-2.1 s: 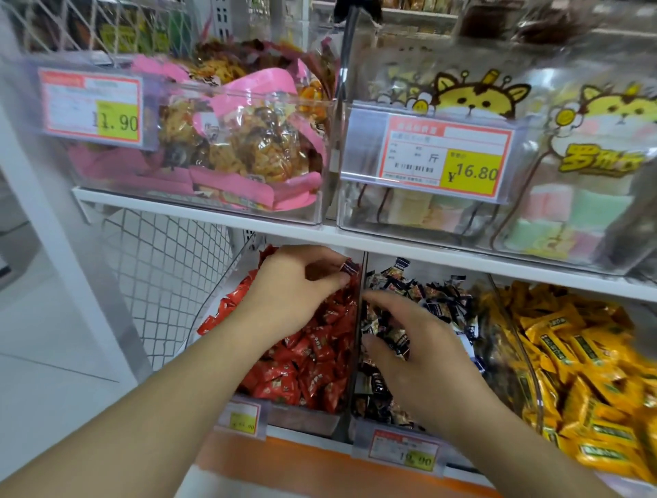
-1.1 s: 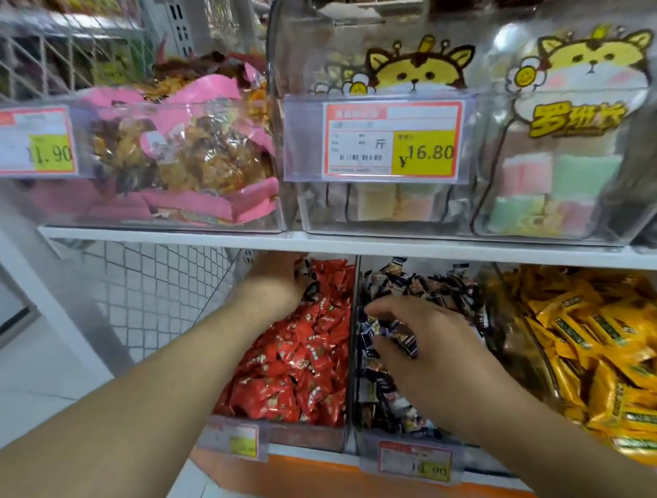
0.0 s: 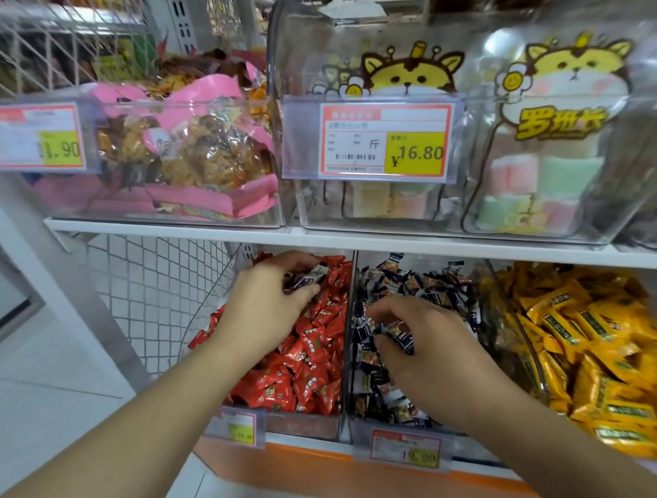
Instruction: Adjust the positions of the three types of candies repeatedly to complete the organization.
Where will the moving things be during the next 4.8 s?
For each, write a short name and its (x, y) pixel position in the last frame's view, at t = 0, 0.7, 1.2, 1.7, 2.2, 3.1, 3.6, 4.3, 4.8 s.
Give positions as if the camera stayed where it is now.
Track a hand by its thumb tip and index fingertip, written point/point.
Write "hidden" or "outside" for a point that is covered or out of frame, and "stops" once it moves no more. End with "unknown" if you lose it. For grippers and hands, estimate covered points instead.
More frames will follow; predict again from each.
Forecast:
dark purple wrapped candy: hidden hidden (305, 284) (308, 286) (305, 290) (428, 300) hidden hidden hidden
left hand: (318, 286)/(317, 263) (407, 334)/(401, 295) (302, 285)/(299, 259) (306, 291)/(315, 267) (305, 294)/(307, 279) (382, 329)/(379, 286) (295, 321)/(298, 301) (302, 287)/(296, 268) (304, 287)/(302, 272)
right hand: (376, 333)/(363, 304) (446, 301)/(435, 294) (360, 335)/(347, 295) (364, 330)/(353, 300) (378, 332)/(365, 301) (417, 308)/(417, 298) (353, 338)/(339, 293) (360, 347)/(343, 299) (361, 350)/(344, 298)

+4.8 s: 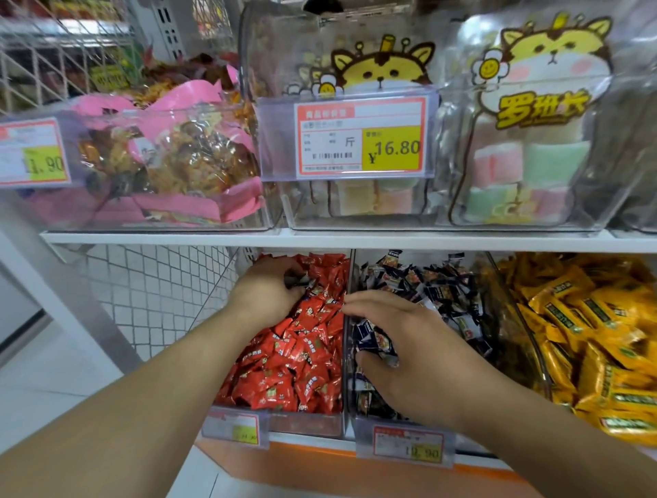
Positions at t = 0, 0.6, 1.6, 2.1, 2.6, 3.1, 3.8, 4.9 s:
dark purple wrapped candy: hidden (320, 286) (317, 286) (316, 286) (312, 277) (363, 324) hidden hidden
left hand: (304, 286)/(301, 271) (303, 276)/(301, 268) (388, 314)/(392, 281) (302, 281)/(306, 266) (307, 282)/(310, 267) (353, 336)/(351, 295) (316, 286)/(317, 274) (320, 293)/(320, 284)
right hand: (359, 348)/(340, 297) (360, 341)/(343, 283) (444, 309)/(432, 272) (337, 358)/(335, 300) (348, 348)/(338, 308) (381, 312)/(376, 323) (399, 317)/(384, 315) (393, 332)/(383, 339)

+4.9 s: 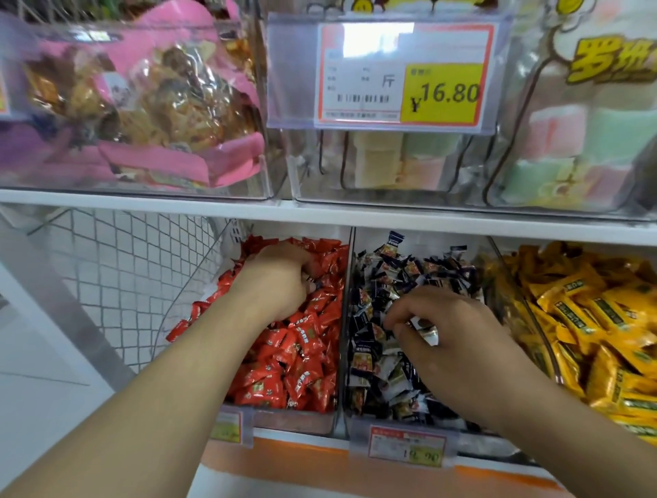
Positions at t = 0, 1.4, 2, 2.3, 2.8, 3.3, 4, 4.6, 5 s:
dark purple wrapped candy: hidden hidden hidden (285, 274) (320, 285) (399, 305) hidden hidden hidden
dark purple wrapped candy: hidden hidden hidden hidden hidden hidden hidden (338, 287) (421, 318)
left hand: (313, 281)/(314, 270) (415, 294)/(414, 269) (285, 271)/(288, 249) (288, 274)/(294, 260) (314, 290)/(312, 268) (316, 294)/(315, 265) (289, 283)/(289, 279) (328, 277)/(323, 277) (332, 305)/(344, 299)
right hand: (396, 325)/(385, 332) (468, 291)/(462, 264) (338, 321)/(328, 289) (339, 326)/(327, 296) (351, 317)/(339, 270) (411, 309)/(414, 303) (395, 332)/(382, 310) (367, 324)/(366, 277) (412, 314)/(402, 268)

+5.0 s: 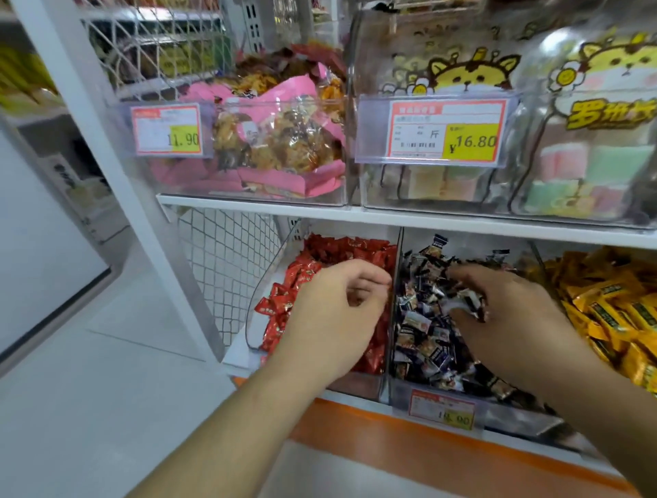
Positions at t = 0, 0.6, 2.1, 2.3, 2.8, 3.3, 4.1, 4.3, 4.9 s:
dark purple wrapped candy: hidden hidden hidden (358, 259) (451, 300) hidden hidden hidden hidden
dark purple wrapped candy: hidden hidden hidden hidden hidden hidden (358, 247) (429, 285) hidden
left hand: (385, 287)/(395, 282) (338, 336)/(328, 285) (341, 258)/(340, 259) (356, 254)/(355, 251) (371, 293)/(376, 275) (338, 297)/(325, 263) (337, 301)/(325, 269) (339, 298)/(328, 268) (347, 285)/(358, 273)
right hand: (451, 301)/(443, 264) (388, 309)/(383, 281) (431, 302)/(419, 277) (427, 302)/(417, 274) (447, 307)/(439, 279) (338, 254)/(329, 239) (370, 236)/(369, 251) (439, 270)/(437, 280) (443, 303)/(434, 284)

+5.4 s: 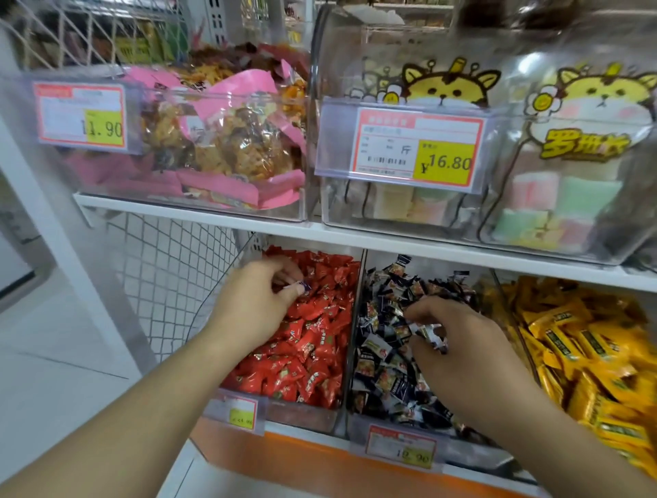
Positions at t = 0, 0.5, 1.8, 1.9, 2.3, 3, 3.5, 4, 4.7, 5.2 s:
dark purple wrapped candy: (302, 287) (381, 324) hidden hidden hidden hidden hidden hidden hidden hidden
dark purple wrapped candy: hidden hidden hidden hidden hidden hidden hidden (321, 315) (325, 315) (325, 299)
left hand: (302, 288)/(300, 282) (373, 317)/(361, 298) (324, 288)/(327, 258) (318, 293)/(325, 264) (340, 347)/(342, 300) (295, 307)/(312, 272) (332, 320)/(340, 284) (309, 340)/(315, 307) (322, 309)/(335, 294) (330, 298)/(327, 293)
right hand: (411, 332)/(399, 309) (392, 331)/(387, 316) (412, 334)/(398, 312) (411, 333)/(397, 311) (405, 348)/(391, 325) (390, 345)/(377, 317) (344, 346)/(334, 304) (359, 353)/(341, 306) (358, 349)/(340, 308) (366, 337)/(360, 290)

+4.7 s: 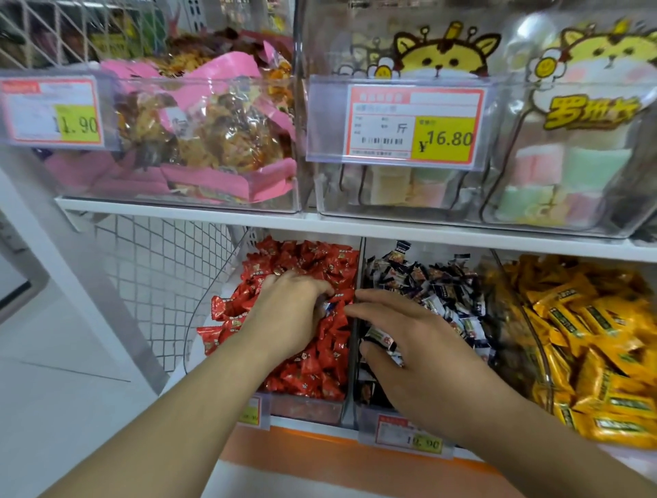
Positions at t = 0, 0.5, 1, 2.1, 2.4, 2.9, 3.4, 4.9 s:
dark purple wrapped candy: (326, 307) (325, 291) (397, 307) hidden hidden hidden hidden hidden
left hand: (323, 302)/(335, 285) (331, 289)/(327, 285) (371, 308)/(370, 310) (318, 303)/(313, 280) (283, 304)/(283, 282) (301, 308)/(309, 280) (282, 293)/(298, 277) (279, 287)/(288, 266)
right hand: (362, 340)/(341, 299) (369, 327)/(361, 279) (406, 318)/(397, 279) (378, 321)/(369, 283) (379, 324)/(370, 286) stops

